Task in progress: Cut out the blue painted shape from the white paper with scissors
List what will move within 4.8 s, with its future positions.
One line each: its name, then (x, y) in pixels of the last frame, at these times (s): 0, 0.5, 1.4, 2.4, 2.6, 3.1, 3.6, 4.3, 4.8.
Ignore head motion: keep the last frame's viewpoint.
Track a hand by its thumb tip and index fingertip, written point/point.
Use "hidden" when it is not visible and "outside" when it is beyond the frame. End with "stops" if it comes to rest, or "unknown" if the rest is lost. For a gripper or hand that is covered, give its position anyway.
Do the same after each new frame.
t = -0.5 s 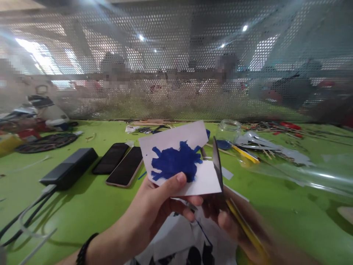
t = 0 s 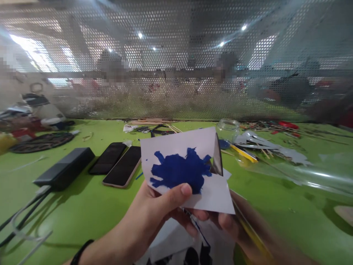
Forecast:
white paper with blue painted shape: (183, 170) (179, 168) (179, 167) (179, 166) (179, 167) (161, 153) (188, 170) (170, 153) (170, 154)
scissors with yellow and red handles: (230, 200) (227, 198) (225, 199) (228, 200) (226, 200) (233, 184) (256, 176) (235, 184) (219, 191)
left hand: (199, 185)/(203, 196) (193, 180)/(196, 200) (193, 178)/(198, 194) (197, 178)/(196, 190) (198, 180)/(198, 193) (183, 162)/(175, 173) (191, 173)/(183, 180) (170, 165)/(166, 172) (174, 164)/(171, 195)
right hand: (212, 218)/(192, 201) (218, 224)/(190, 202) (207, 219)/(181, 197) (215, 217)/(188, 210) (215, 217)/(191, 214) (218, 200)/(203, 194) (218, 179)/(215, 182) unknown

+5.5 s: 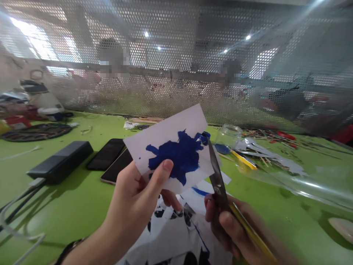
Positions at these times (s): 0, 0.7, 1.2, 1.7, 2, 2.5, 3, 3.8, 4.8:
white paper with blue painted shape: (175, 153) (176, 154) (177, 155) (176, 154) (176, 154) (177, 154) (191, 168) (187, 161) (187, 156)
scissors with yellow and red handles: (222, 196) (222, 198) (222, 199) (222, 197) (223, 198) (224, 197) (237, 182) (241, 179) (222, 216)
left hand: (176, 160)/(169, 173) (175, 160)/(168, 177) (175, 160)/(169, 176) (175, 163)/(172, 178) (174, 164)/(172, 179) (175, 164)/(172, 179) (197, 175)/(186, 191) (191, 165)/(183, 181) (188, 174)/(181, 215)
right hand: (217, 208)/(208, 231) (213, 207)/(206, 232) (213, 215)/(202, 223) (213, 217)/(203, 228) (214, 220)/(202, 231) (213, 210)/(207, 228) (219, 187)/(215, 196) (242, 186)/(216, 189) (236, 248)/(195, 227)

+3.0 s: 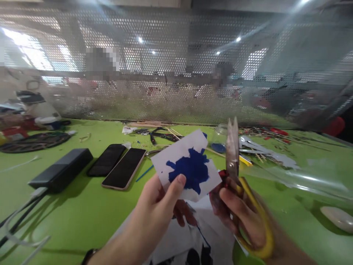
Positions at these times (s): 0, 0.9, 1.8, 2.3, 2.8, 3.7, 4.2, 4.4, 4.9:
white paper with blue painted shape: (189, 168) (185, 162) (184, 157) (182, 157) (183, 152) stops
scissors with yellow and red handles: (233, 178) (235, 175) (219, 211) (221, 212) (218, 212) (219, 208) stops
left hand: (194, 174)/(185, 191) (188, 165)/(182, 181) (185, 174)/(181, 212) (185, 179)/(183, 215) (176, 174)/(178, 216) (181, 177)/(180, 218) (183, 177)/(184, 205) (183, 175)/(186, 184) (180, 172)/(174, 196)
right hand: (215, 184)/(213, 194) (236, 181)/(214, 186) (232, 238)/(196, 224) (220, 232)/(196, 224) (219, 234)/(201, 218) (217, 228)/(205, 235) (217, 228)/(205, 236) (217, 226)/(205, 235) (220, 231)/(203, 221)

